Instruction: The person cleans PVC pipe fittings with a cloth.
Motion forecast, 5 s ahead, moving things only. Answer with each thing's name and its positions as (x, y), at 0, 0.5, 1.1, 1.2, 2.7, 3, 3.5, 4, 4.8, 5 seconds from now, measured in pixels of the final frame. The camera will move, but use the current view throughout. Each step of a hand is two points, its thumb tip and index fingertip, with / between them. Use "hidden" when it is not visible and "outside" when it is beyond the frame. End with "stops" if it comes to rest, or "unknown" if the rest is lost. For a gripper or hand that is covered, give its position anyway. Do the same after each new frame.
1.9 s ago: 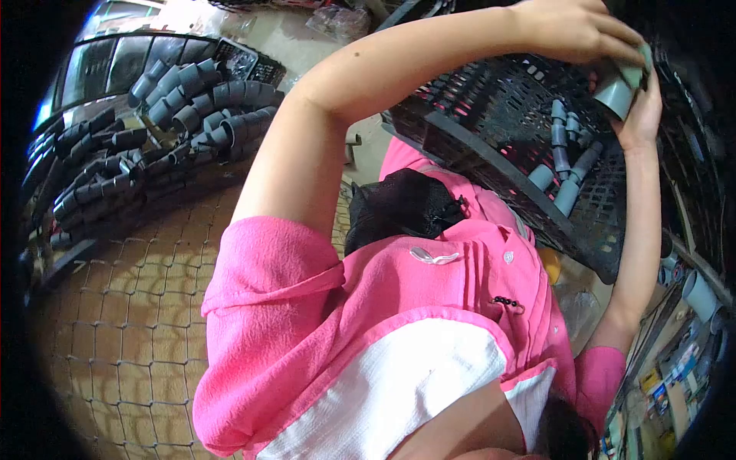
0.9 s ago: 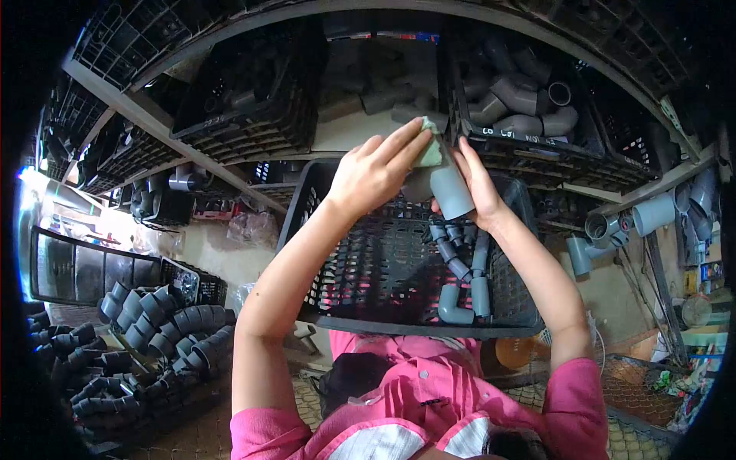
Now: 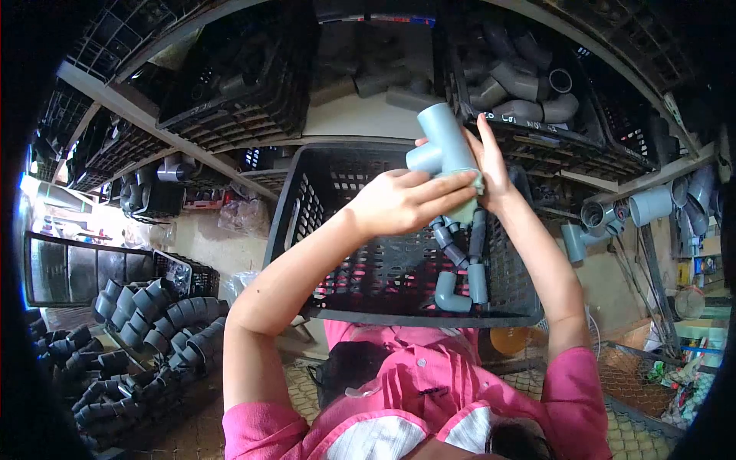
green cleaning cloth: (465, 201) (450, 177) (462, 197) (453, 178) (463, 184) (457, 171) (457, 180) (434, 143) (429, 141) (419, 138)
grey PVC tee fitting: (446, 149) (451, 160) (464, 144) (468, 145) (459, 141) (459, 138) (458, 134) (454, 140) (456, 146) (443, 156)
left hand: (434, 204)/(470, 189) (414, 180)/(446, 161) (429, 198)/(466, 181) (422, 187)/(456, 169) (428, 184)/(465, 159) (414, 180)/(455, 146) (421, 180)/(460, 153) (428, 165)/(435, 122) (405, 160)/(433, 120) (400, 159)/(418, 127)
right hand: (484, 114)/(429, 124) (479, 113)/(425, 137) (481, 114)/(443, 125) (489, 110)/(448, 123) (485, 122)/(460, 120) (476, 144)/(475, 120) (477, 137)/(479, 117) (443, 167)/(469, 115) (447, 162)/(468, 112) (428, 174)/(448, 122)

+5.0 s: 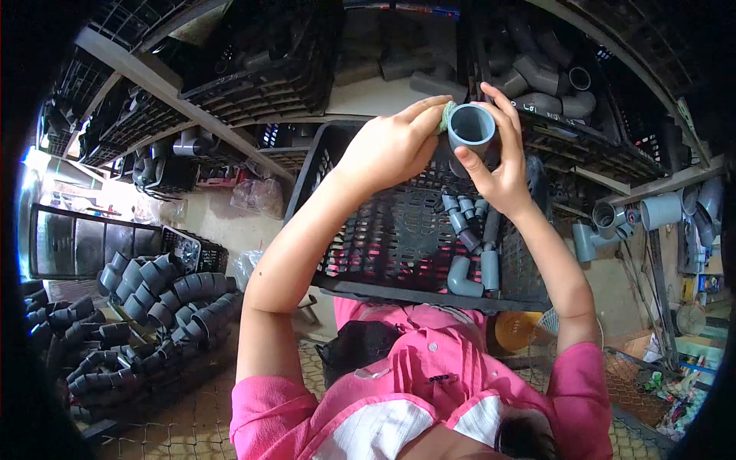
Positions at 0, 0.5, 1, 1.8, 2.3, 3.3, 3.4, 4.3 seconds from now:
green cleaning cloth: (446, 116) (461, 136) (472, 163) (485, 145) (483, 149) (484, 143) (482, 149) (482, 160)
grey PVC tee fitting: (469, 133) (486, 131) (495, 140) (489, 149) (491, 161) (496, 134) (495, 132) (487, 147)
left hand: (427, 135)/(446, 106) (432, 149)/(477, 133) (445, 172)/(489, 178) (459, 164)/(489, 114) (462, 162)/(492, 121) (475, 178)/(483, 134) (470, 181)/(487, 140) (464, 192)/(491, 168)
right hand: (455, 149)/(475, 103) (529, 107)/(490, 99) (514, 109)/(469, 114) (502, 118)/(467, 118) (500, 117)/(466, 128) (536, 103)/(487, 104) (535, 103)/(484, 105) (535, 105)/(475, 111)

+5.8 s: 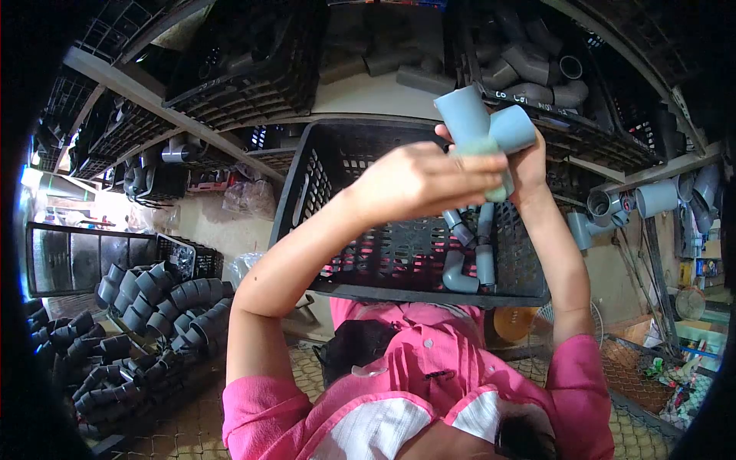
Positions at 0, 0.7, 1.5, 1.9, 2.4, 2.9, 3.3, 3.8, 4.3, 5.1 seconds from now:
green cleaning cloth: (483, 161) (473, 133) (493, 202) (501, 204) (478, 155) (469, 182) (479, 172) (466, 138) (462, 121) (465, 134)
grey PVC tee fitting: (483, 138) (483, 143) (494, 158) (502, 164) (490, 131) (474, 150) (483, 142) (505, 179) (496, 154) (488, 133)
left hand: (469, 199)/(492, 182) (451, 168)/(477, 146) (469, 219)/(509, 212) (472, 226)/(511, 214) (452, 176)/(488, 155) (461, 207)/(478, 204) (472, 217)/(479, 201) (474, 181)/(485, 115) (461, 150)/(467, 95) (439, 164)/(465, 108)
right hand: (516, 111)/(467, 111) (517, 109)/(477, 99) (506, 125)/(459, 114) (503, 150)/(460, 131) (492, 125)/(482, 90) (477, 145)/(479, 103) (486, 131)/(484, 93) (497, 137)/(463, 106) (462, 141)/(452, 101) (466, 120)/(440, 123)

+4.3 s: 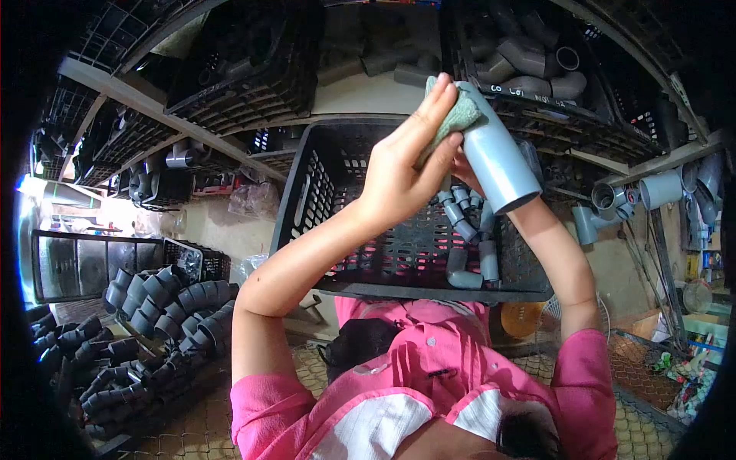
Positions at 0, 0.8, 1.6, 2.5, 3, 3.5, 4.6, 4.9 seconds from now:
green cleaning cloth: (453, 115) (458, 129) (478, 146) (443, 152) (429, 142) (416, 133) (456, 119) (441, 153)
grey PVC tee fitting: (492, 147) (485, 128) (470, 122) (504, 107) (501, 105) (479, 90) (494, 120) (496, 117)
left hand: (454, 144)/(457, 89) (435, 160)/(456, 102) (446, 173)/(486, 140) (467, 145)/(457, 125) (444, 141)/(455, 122) (444, 111)/(441, 116) (441, 145)/(464, 123) (454, 136)/(460, 135)
right hand: (457, 135)/(446, 96) (462, 115)/(437, 119) (479, 121)/(464, 112) (510, 108)/(526, 88) (497, 112)/(530, 86) (503, 105)/(496, 78) (511, 90)/(480, 98) (507, 100)/(499, 90)

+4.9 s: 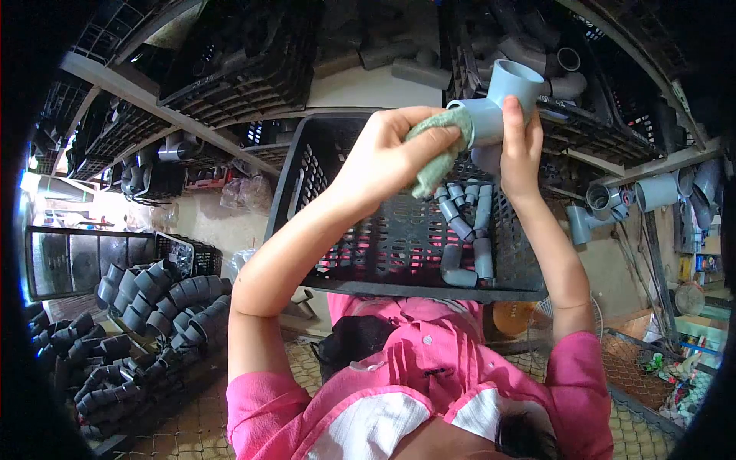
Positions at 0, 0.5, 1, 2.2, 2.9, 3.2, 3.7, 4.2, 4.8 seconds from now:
green cleaning cloth: (440, 149) (461, 125) (440, 134) (436, 107) (269, 51) (256, 49) (270, 47) (318, 64) (409, 118)
grey PVC tee fitting: (497, 115) (512, 114) (497, 113) (498, 131) (355, 69) hidden hidden hidden hidden
left hand: (455, 133)/(461, 132) (435, 155)/(468, 134) (417, 137)/(434, 122) (425, 143)/(455, 131) (240, 52)/(243, 39) (226, 56)/(229, 38) (253, 52)/(237, 38) (302, 42)/(288, 12) (405, 115)/(405, 99)
right hand: (510, 98)/(500, 88) (533, 103)/(513, 87) (503, 108)/(498, 87) (479, 154)/(481, 98) (379, 74)/(353, 53) (352, 75)/(333, 66) (352, 103)/(339, 79) (387, 154)/(411, 154) (439, 257)/(467, 244)

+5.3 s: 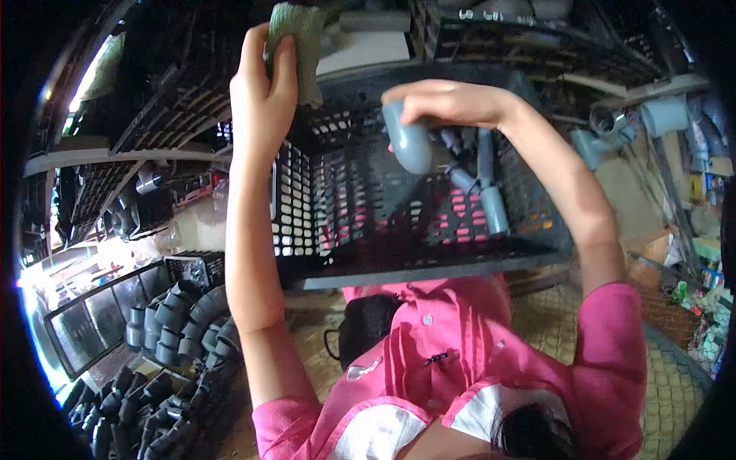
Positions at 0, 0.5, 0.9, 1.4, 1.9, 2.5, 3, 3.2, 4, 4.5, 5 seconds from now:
green cleaning cloth: (297, 48) (392, 45) (423, 78) (422, 68) (375, 41) (410, 57) (375, 47) (383, 50) (379, 46) (408, 68) (324, 36)
grey PVC elbow fitting: (407, 140) (425, 61) (411, 36) (415, 23) (428, 30) (434, 23) (424, 38) (428, 31) (404, 26) (379, 28) (397, 35)
left hand: (291, 42)/(284, 32) (375, 84)/(392, 48) (396, 118)/(428, 87) (390, 105)/(429, 72) (362, 88)/(393, 44) (390, 99)/(424, 59) (371, 88)/(387, 41) (392, 107)/(414, 61) (368, 92)/(402, 47) (382, 105)/(435, 70) (333, 75)/(345, 20)
right hand: (394, 120)/(383, 128) (416, 7)/(383, 36) (431, 14)/(407, 21) (447, 12)/outside (436, 12)/(428, 1) (457, 9)/(405, 14) (417, 33)/(431, 10) (411, 44)/(436, 13) (440, 14)/(425, 20) (439, 10)/(411, 27) (441, 21)/(409, 32)

